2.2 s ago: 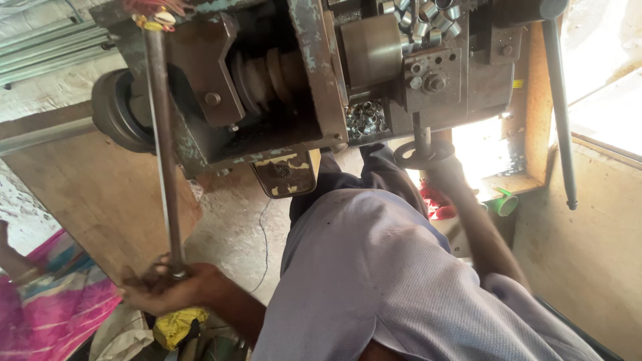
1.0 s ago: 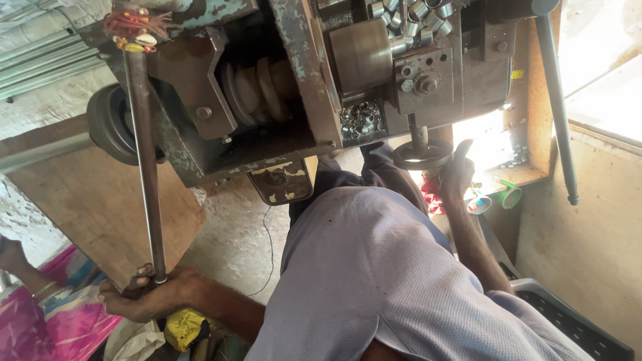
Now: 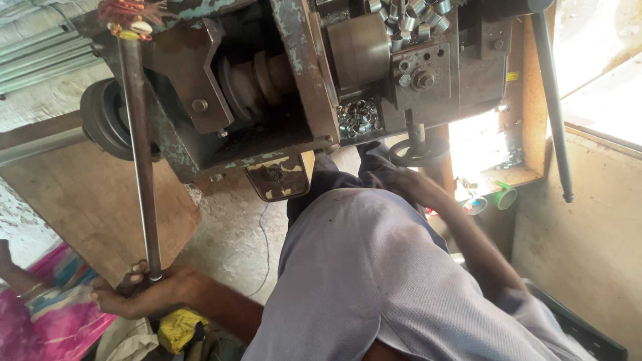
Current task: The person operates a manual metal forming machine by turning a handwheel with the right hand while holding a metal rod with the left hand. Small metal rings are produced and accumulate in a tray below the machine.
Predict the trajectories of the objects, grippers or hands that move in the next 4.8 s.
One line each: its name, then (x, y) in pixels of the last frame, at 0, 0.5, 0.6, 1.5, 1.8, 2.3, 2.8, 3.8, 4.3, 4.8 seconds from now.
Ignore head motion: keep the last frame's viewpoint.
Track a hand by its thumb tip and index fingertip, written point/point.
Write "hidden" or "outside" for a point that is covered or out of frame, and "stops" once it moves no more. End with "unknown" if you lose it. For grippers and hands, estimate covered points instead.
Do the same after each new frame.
left hand: (94, 298)/(97, 275) (95, 295)/(102, 275) (96, 294)/(101, 274) (94, 293)/(102, 273) (96, 294)/(104, 274) (99, 292)/(102, 270) (92, 296)/(102, 273) (94, 294)/(107, 274) (94, 294)/(106, 270) (110, 295)/(112, 270)
right hand: (397, 176)/(396, 178) (395, 169)/(391, 161) (424, 168)/(419, 161) (468, 140)/(438, 155) (424, 161)/(422, 164) (403, 177)/(398, 175) (395, 170)/(393, 161) (472, 140)/(435, 150) (421, 151)/(416, 147) (419, 158)/(417, 151)

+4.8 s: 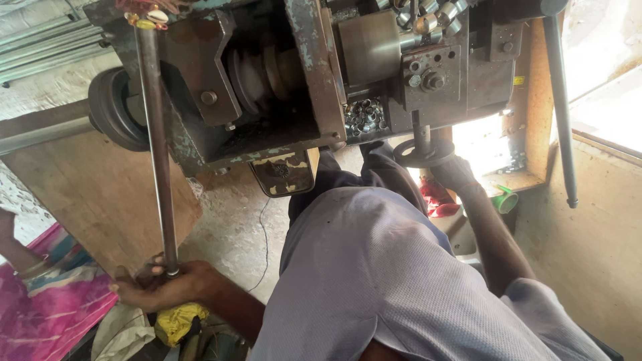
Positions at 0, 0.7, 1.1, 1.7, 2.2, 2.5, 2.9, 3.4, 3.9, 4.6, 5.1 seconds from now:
left hand: (115, 290)/(116, 265) (96, 288)/(109, 267) (95, 286)/(108, 266) (100, 278)/(109, 260) (117, 290)/(112, 265) (94, 289)/(110, 272) (98, 285)/(108, 266) (100, 284)/(114, 268) (102, 280)/(116, 263) (104, 290)/(108, 263) (104, 286)/(106, 264)
right hand: (423, 159)/(421, 152) (413, 175)/(422, 169) (476, 141)/(440, 157) (396, 157)/(399, 160) (418, 157)/(421, 149) (401, 170)/(402, 160) (404, 162)/(402, 156) (480, 140)/(441, 153) (398, 154)/(397, 152) (413, 152)/(411, 144) (403, 166)/(403, 160)

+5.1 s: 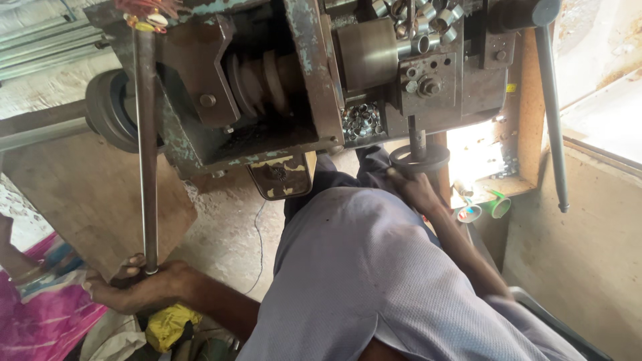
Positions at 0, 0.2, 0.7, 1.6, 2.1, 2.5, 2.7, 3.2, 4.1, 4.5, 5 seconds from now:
left hand: (96, 288)/(98, 265) (91, 286)/(101, 261) (91, 288)/(98, 266) (112, 292)/(113, 266) (88, 290)/(101, 267) (89, 289)/(102, 264) (93, 289)/(101, 268) (95, 288)/(101, 268) (94, 289)/(105, 269) (92, 289)/(95, 265) (95, 286)/(107, 268)
right hand: (397, 170)/(397, 164) (453, 153)/(428, 165) (469, 143)/(436, 156) (417, 161)/(414, 156) (420, 162)/(418, 151) (463, 150)/(431, 151) (471, 143)/(435, 149) (393, 166)/(394, 168) (393, 175)/(390, 172) (397, 176)/(394, 176) (467, 141)/(434, 151)

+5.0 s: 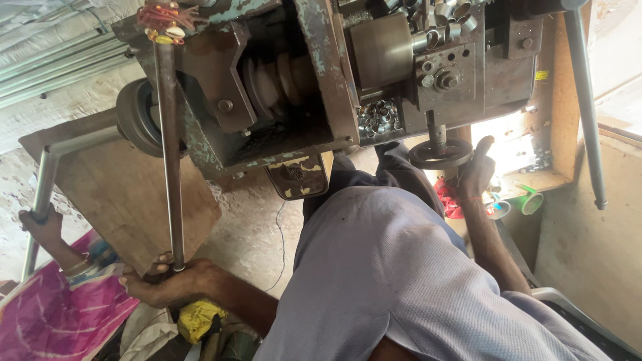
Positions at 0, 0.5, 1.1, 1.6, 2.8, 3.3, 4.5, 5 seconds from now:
right hand: (492, 137)/(456, 147) (406, 154)/(413, 161) (438, 158)/(438, 149) (435, 158)/(431, 154) (406, 159)/(408, 159) (415, 157)/(419, 153) (485, 142)/(451, 154) (477, 143)/(456, 164)

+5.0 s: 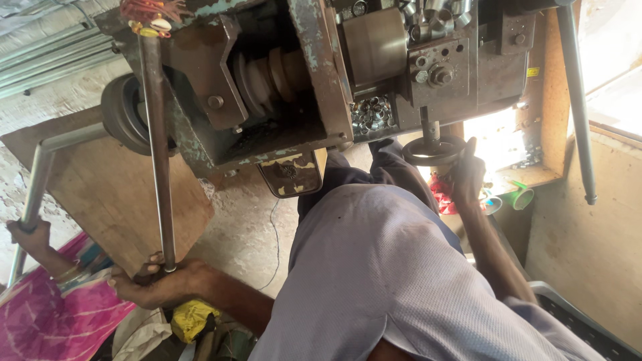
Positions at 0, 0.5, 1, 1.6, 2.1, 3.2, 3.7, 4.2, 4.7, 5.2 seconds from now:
right hand: (472, 139)/(451, 160) (439, 182)/(431, 176) (397, 160)/(402, 160) (448, 155)/(439, 153) (486, 137)/(447, 143) (429, 149)/(427, 143) (411, 166)/(407, 159) (484, 136)/(448, 147) (425, 158)/(416, 161) (407, 171)/(405, 166)

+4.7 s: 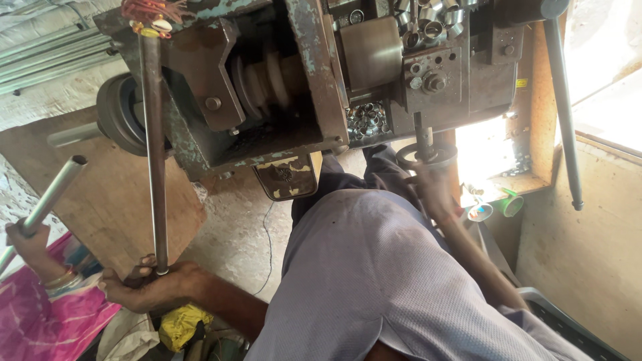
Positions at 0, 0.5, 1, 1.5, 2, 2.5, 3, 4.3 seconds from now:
long steel lever rod: (156, 154) (155, 156) (163, 160) (153, 158) (156, 158) (155, 156) (154, 151) (170, 160)
left hand: (104, 285)/(114, 270) (106, 292)/(108, 267) (126, 293)/(129, 274) (106, 294)/(108, 271) (105, 287)/(117, 269) (106, 290)/(117, 267) (106, 281)/(113, 264) (138, 293)/(142, 268)
right hand: (419, 161)/(410, 165) (401, 174)/(399, 170) (393, 166)/(394, 156) (416, 183)/(410, 176) (445, 156)/(429, 169) (478, 139)/(443, 154) (384, 172)/(387, 161) (397, 157)/(403, 161)

